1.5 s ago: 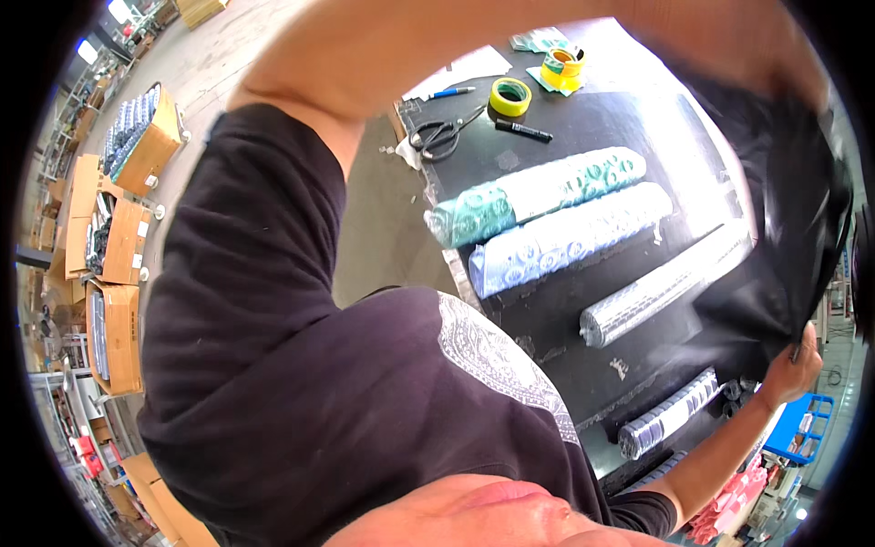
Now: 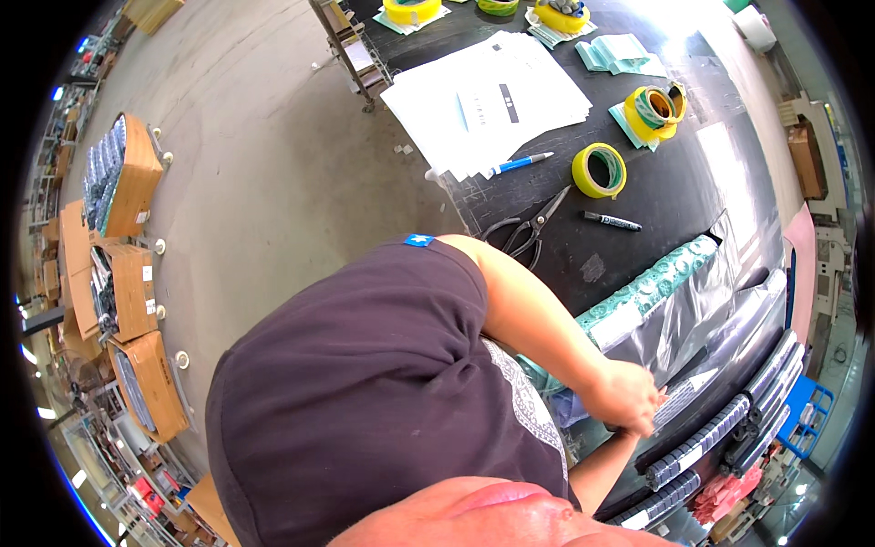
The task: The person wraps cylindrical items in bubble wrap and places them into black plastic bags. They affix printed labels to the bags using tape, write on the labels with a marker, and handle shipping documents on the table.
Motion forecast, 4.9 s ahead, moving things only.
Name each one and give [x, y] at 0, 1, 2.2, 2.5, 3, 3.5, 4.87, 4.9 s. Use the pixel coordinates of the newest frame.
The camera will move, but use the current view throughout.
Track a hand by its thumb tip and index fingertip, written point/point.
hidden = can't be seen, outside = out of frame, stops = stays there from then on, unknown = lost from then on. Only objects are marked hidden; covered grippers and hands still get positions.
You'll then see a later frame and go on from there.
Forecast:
gray plastic mailer bag: [688, 317] [650, 320] [650, 320] [643, 311] [617, 298] [620, 289] [618, 298] [618, 298]
dark gray plastic mailer bag: [731, 335] [718, 355] [687, 413] stops
green patterned fabric roll: [632, 304] [632, 304] [632, 304] [632, 304] [547, 369] [601, 377] [550, 444] [549, 444]
light blue patterned fabric roll: [571, 408] [571, 408] [649, 402] [667, 392] [656, 402] stops
left hand: [624, 424]/[639, 425] [548, 368]/[554, 361] [556, 325]/[579, 327] [548, 332]/[578, 333] [535, 342]/[561, 331] [528, 320]/[546, 309] [557, 311]/[570, 312] [557, 312]/[570, 313]
right hand: [664, 399]/[664, 383] [663, 389]/[679, 383] [628, 411]/[655, 423] [635, 359]/[661, 367] [641, 336]/[630, 319] [625, 367]/[622, 354] [500, 484]/[533, 447] [499, 485]/[532, 448]

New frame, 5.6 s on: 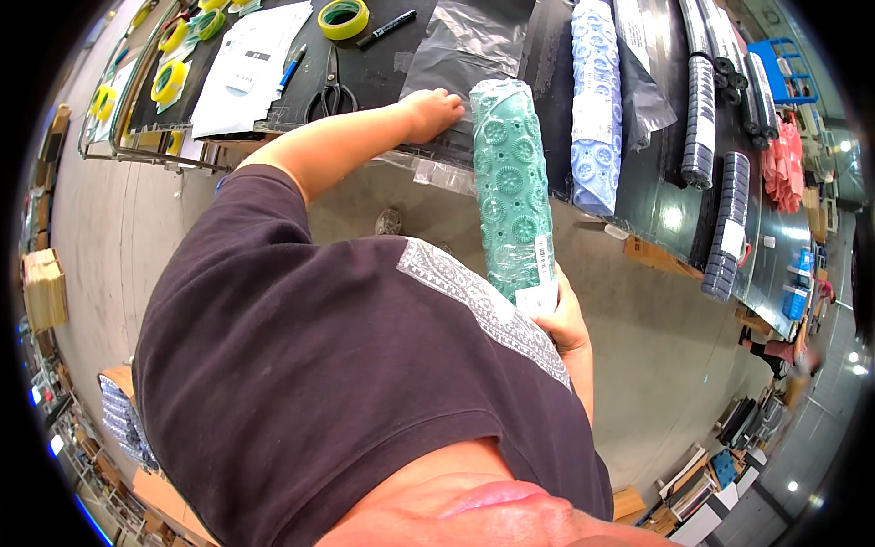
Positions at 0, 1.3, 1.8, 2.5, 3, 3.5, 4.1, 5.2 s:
gray plastic mailer bag: [465, 57] [475, 42] [485, 51] outside outside outside outside [487, 62]
green patterned fabric roll: [514, 194] [490, 202] [497, 205] [495, 146] [477, 139] [472, 141] [474, 146] [464, 182]
left hand: [433, 126]/[447, 117] [462, 105]/[459, 105] [460, 122]/[475, 113] [488, 23]/[497, 49] [502, 44]/[486, 52] [499, 60]/[477, 63] [463, 81]/[462, 81] [432, 179]/[437, 173]
right hand: [529, 314]/[535, 255] [515, 318]/[520, 260] [517, 312]/[521, 260] [486, 181]/[517, 140] [540, 48]/[516, 50] [543, 74]/[521, 74] [539, 105]/[539, 110] [462, 185]/[466, 169]

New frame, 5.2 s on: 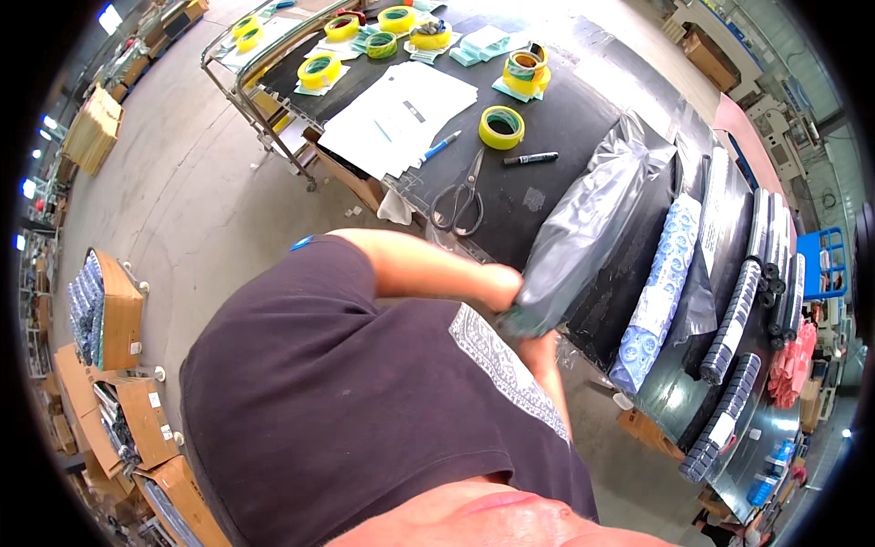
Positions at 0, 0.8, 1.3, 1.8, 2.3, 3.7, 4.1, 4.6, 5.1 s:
gray plastic mailer bag: [588, 226] [595, 220] [569, 251] [571, 251] [566, 265] [610, 195] [612, 185] [613, 232] [590, 276]
left hand: [503, 308]/[508, 304] [548, 265]/[539, 270] [493, 299]/[490, 302] [482, 307]/[493, 302] [501, 256]/[521, 263] [578, 180]/[562, 191] [565, 208]/[571, 199] [581, 318]/[590, 309] [561, 266]/[610, 252]
right hand: [522, 322]/[530, 309] [580, 287]/[572, 289] [518, 296]/[516, 287] [494, 301]/[500, 300] [488, 429]/[493, 429] [628, 223]/[621, 243] [600, 192]/[625, 212] [619, 301]/[642, 269] [630, 369]/[643, 317]

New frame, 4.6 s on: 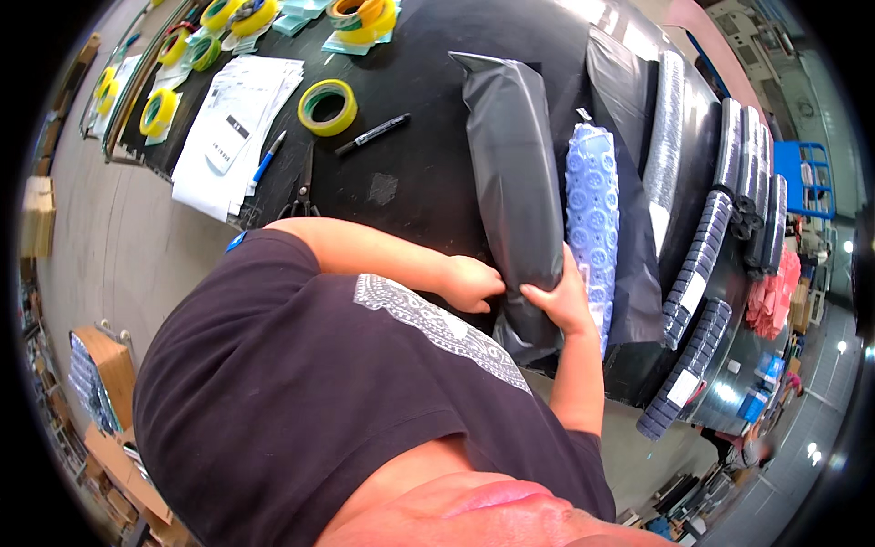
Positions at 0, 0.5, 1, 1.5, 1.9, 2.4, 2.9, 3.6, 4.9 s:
gray plastic mailer bag: [517, 198] [497, 260] [481, 237] [514, 274] stops
white shipping label with QR code: hidden hidden hidden hidden [176, 129] [178, 115] [182, 104] [199, 135] [310, 265]
left hand: [481, 312]/[495, 295] [442, 260]/[504, 236] [242, 151]/[238, 128] [172, 133]/[170, 119] [171, 139]/[166, 126] [160, 135]/[155, 124] [150, 134]/[152, 121] [172, 111]/[188, 104] [315, 209]/[340, 198]
right hand: [527, 289]/[562, 241] [549, 361]/[565, 298] [478, 269]/[489, 224] [190, 136]/[186, 125] [197, 119]/[195, 100] [181, 124]/[192, 92] [195, 94]/[203, 90] [215, 113]/[227, 105] [318, 238]/[327, 240]

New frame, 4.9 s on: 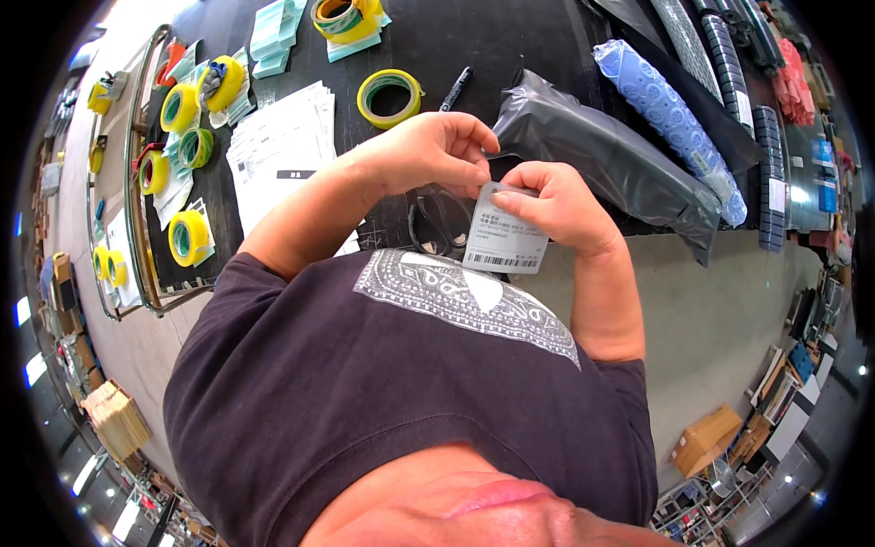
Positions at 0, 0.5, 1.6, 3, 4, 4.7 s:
white shipping label with QR code: [507, 230] [589, 209] [617, 199] [601, 130] [597, 141] [610, 143]
light blue label backing paper: hidden hidden hidden [612, 189] [631, 196] [384, 205]
left hand: [483, 175]/[492, 156] [582, 165]/[581, 141] [604, 161]/[600, 158] [579, 115]/[562, 101] [568, 166]/[574, 108] [317, 202]/[281, 195]
right hand: [498, 201]/[500, 201] [581, 183]/[576, 151] [616, 171]/[607, 158] [606, 158]/[609, 146] [607, 170]/[610, 121] [338, 183]/[331, 164]

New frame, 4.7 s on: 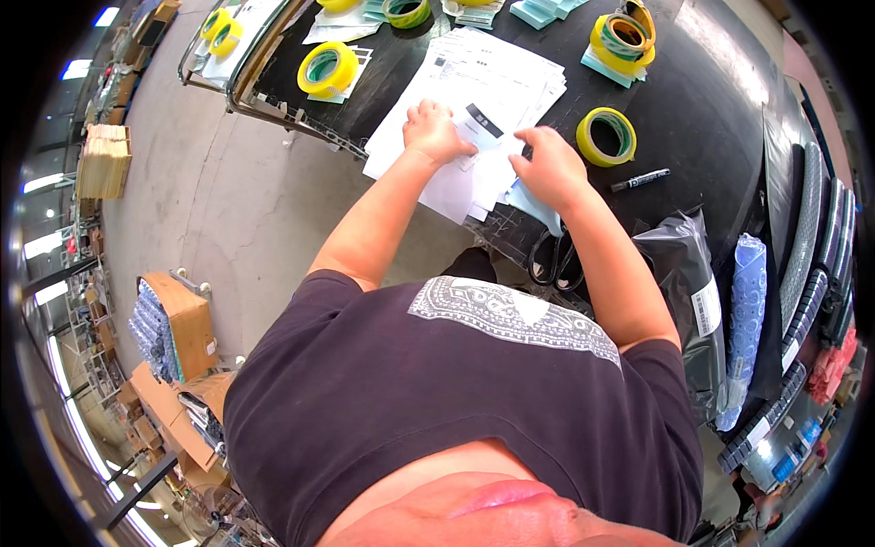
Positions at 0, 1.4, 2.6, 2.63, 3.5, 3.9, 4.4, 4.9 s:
white barcode label with black header: [474, 133] [650, 302] [680, 336] [683, 341] [714, 338] stops
light blue label backing paper: [533, 208] [664, 330] [652, 362] [654, 363] [677, 389] stops
left hand: [471, 150]/[444, 115] [663, 264]/[667, 242] [692, 292]/[692, 290] [694, 294]/[694, 290] [718, 323]/[719, 309] [714, 318]/[714, 305] [712, 315]/[713, 303] [706, 329]/[724, 318]
right hand: [516, 158]/[521, 137] [657, 278]/[661, 261] [701, 314]/[701, 303] [707, 322]/[706, 308] [703, 357]/[698, 361] [700, 353]/[696, 363] [701, 353]/[698, 363] [699, 351]/[714, 347]

